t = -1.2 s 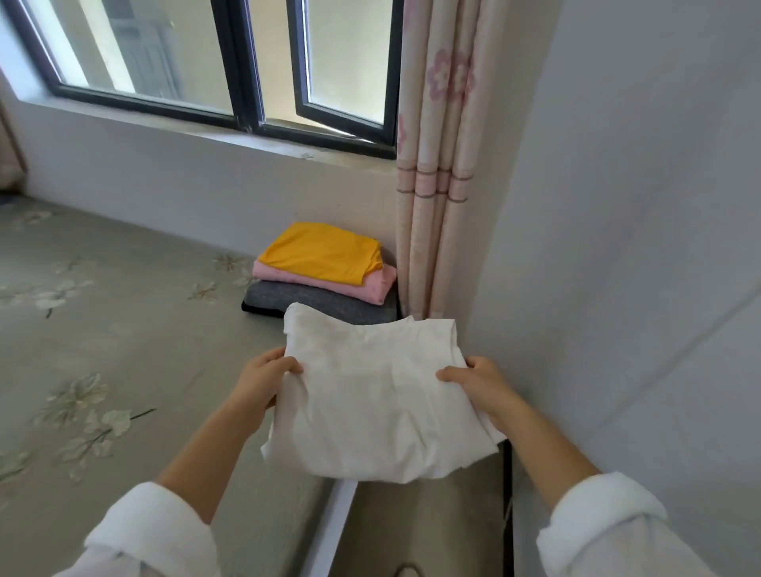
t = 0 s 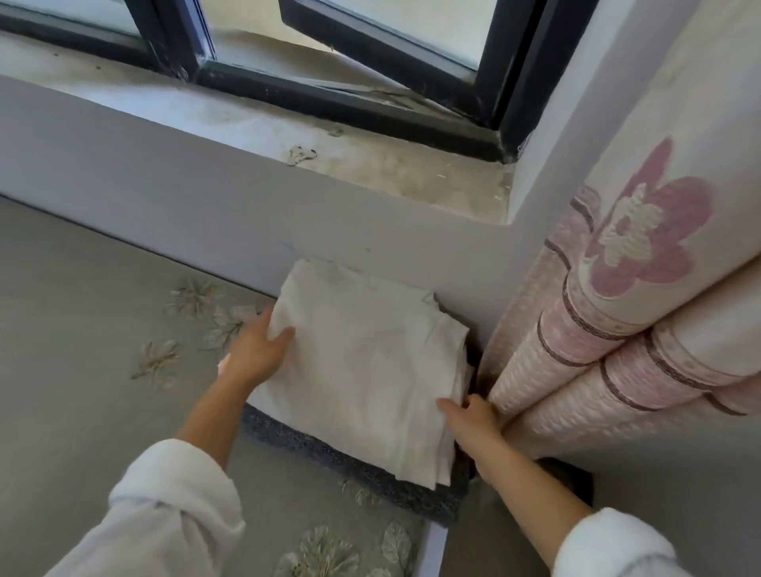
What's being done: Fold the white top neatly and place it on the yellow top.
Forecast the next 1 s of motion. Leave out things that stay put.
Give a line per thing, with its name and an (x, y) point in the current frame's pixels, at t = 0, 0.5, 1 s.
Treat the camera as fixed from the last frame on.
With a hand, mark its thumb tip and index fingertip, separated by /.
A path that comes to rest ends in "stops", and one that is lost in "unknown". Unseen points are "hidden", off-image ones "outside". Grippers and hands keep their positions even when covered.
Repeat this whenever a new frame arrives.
left hand: (291, 326)/(276, 307) (311, 343)/(296, 316) (319, 349)/(305, 327)
right hand: (436, 396)/(447, 396) (375, 401)/(403, 353) (386, 394)/(401, 351)

